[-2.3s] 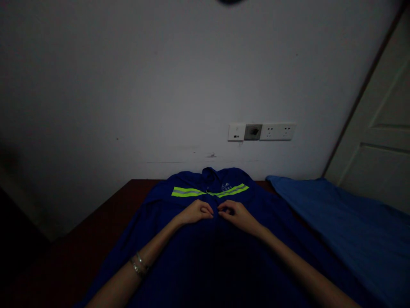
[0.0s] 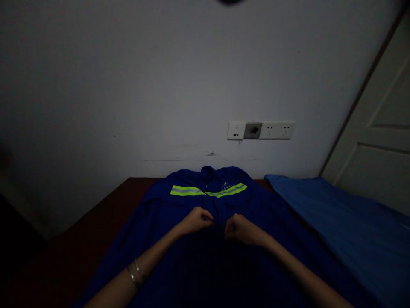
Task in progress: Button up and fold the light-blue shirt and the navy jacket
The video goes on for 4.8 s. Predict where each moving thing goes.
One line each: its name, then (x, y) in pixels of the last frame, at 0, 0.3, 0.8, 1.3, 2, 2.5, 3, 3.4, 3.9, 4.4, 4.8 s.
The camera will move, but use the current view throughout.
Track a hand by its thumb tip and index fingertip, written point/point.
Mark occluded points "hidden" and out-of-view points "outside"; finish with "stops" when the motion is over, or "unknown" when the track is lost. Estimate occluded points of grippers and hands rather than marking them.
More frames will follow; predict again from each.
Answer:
left hand: (212, 224)/(214, 223) (213, 224)/(214, 223) (213, 223)/(215, 222) (213, 219)/(213, 219) (215, 216)/(218, 216) (216, 216)/(216, 216) (215, 215)/(217, 216) (215, 215)/(217, 215) (215, 214)/(216, 215) (215, 215)/(217, 216) (215, 214)/(217, 212)
right hand: (229, 238)/(227, 240) (225, 240)/(228, 239) (223, 237)/(225, 235) (227, 227)/(226, 230) (224, 211)/(223, 211) (225, 213)/(224, 211) (222, 213)/(221, 212) (221, 214)/(219, 213) (221, 215)/(218, 214) (219, 216)/(218, 215) (220, 216)/(218, 217)

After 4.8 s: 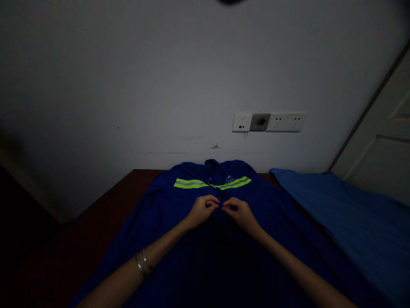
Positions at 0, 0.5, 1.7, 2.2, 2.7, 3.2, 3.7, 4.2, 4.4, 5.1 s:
right hand: (224, 208)/(222, 209) (224, 210)/(220, 211) (222, 208)/(222, 208) (223, 208)/(223, 210) (225, 207)/(223, 209) (226, 207)/(218, 202) (225, 205)/(220, 202) stops

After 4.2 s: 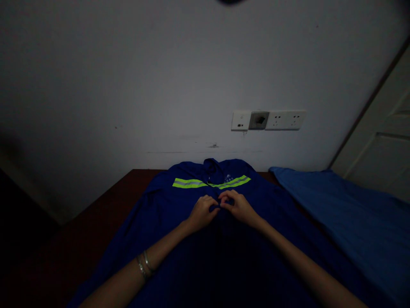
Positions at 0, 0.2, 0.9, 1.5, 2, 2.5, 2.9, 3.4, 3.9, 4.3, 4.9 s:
navy jacket with reflective stripe: (219, 230) (219, 230) (219, 231) (219, 230) (219, 230) (219, 231) (219, 231) (219, 235) (219, 243) (219, 246) (218, 251)
left hand: (218, 210)/(219, 208) (217, 209)/(219, 208) (217, 210)/(219, 209) (219, 206)/(217, 202) (219, 205)/(218, 206) (217, 206)/(217, 207) (216, 205)/(217, 205) (216, 216)/(220, 218) (206, 251)/(210, 250) (207, 256)/(211, 257) (208, 243)/(212, 244)
right hand: (222, 204)/(218, 199) (221, 204)/(219, 199) (222, 207)/(221, 202) (222, 201)/(220, 197) (222, 201)/(221, 196) (221, 203)/(223, 197) (221, 201)/(222, 199) (221, 204)/(219, 203) (228, 212)/(223, 211) (231, 217)/(225, 217) (216, 239)/(213, 228)

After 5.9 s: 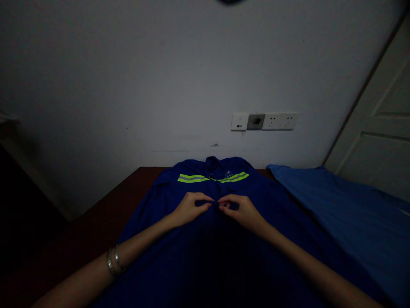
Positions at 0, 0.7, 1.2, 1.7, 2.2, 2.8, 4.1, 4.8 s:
navy jacket with reflective stripe: (219, 222) (220, 224) (221, 219) (221, 218) (221, 220) (223, 226) (226, 239) (226, 240)
left hand: (210, 205)/(215, 203) (208, 203)/(213, 201) (214, 201)/(219, 199) (217, 199)/(222, 198) (219, 211)/(224, 211) (225, 216)/(228, 218) (225, 227)/(226, 227) (228, 226)/(229, 225)
right hand: (222, 207)/(218, 204) (239, 224)/(230, 225) (242, 200)/(234, 202) (252, 209)/(243, 206) (244, 214)/(241, 218) (237, 203)/(233, 204) (234, 219)/(228, 212) (235, 219)/(229, 214)

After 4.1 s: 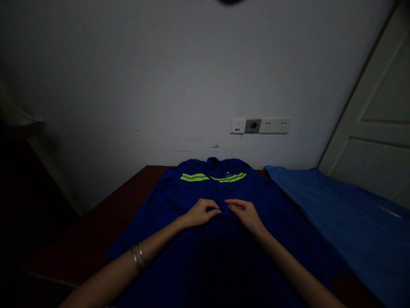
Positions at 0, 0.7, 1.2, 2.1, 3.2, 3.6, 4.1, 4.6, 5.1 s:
left hand: (221, 212)/(222, 213) (223, 212)/(224, 212) (223, 211)/(224, 212) (226, 207)/(227, 209) (220, 199)/(220, 206) (224, 208)/(222, 212) (220, 207)/(222, 202) (223, 209)/(224, 210) (222, 208)/(223, 209)

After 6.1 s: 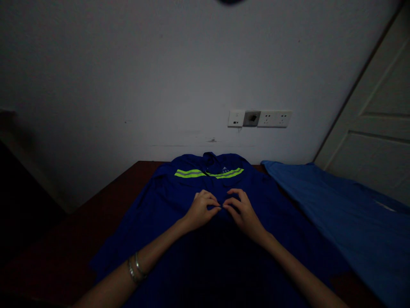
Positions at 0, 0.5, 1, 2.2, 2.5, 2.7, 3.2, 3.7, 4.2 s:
right hand: (227, 206)/(224, 206) (226, 205)/(224, 205) (228, 207)/(223, 206) (227, 209)/(222, 208) (228, 207)/(224, 207) (228, 206)/(224, 206) (229, 208)/(223, 208) (233, 204)/(228, 199) (228, 209)/(226, 201)

